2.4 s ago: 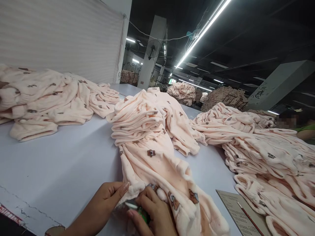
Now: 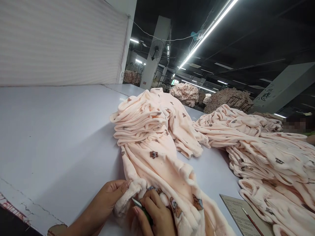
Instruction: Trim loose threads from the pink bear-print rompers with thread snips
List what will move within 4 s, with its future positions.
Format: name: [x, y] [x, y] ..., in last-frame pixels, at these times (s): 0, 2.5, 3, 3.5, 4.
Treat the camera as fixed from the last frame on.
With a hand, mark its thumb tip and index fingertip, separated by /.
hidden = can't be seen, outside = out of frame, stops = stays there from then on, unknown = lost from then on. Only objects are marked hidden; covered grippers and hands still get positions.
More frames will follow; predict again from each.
green thread snips: [143, 209] outside [148, 226] [156, 227] [156, 218]
pink bear-print romper: [166, 187] [165, 199] [164, 197] [164, 197] [165, 194]
left hand: [135, 183]/[141, 192] [135, 210]/[131, 192] [134, 212]/[136, 198] [138, 212]/[137, 197] [138, 196]/[146, 204]
right hand: [136, 209]/[134, 211] outside/[140, 229] [138, 226]/[139, 235] [137, 228]/[145, 224] [147, 220]/[146, 214]

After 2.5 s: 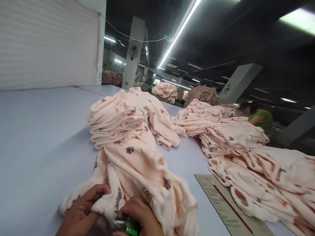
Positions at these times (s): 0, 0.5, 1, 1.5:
green thread snips: [127, 227] [125, 215] [131, 214] [133, 206]
left hand: [109, 203]/[107, 189] [108, 205]/[111, 193] [113, 205]/[112, 192] [113, 190]/[122, 196]
right hand: [113, 235]/[118, 221] [113, 217]/[117, 226] [112, 219]/[122, 215] [124, 210]/[123, 206]

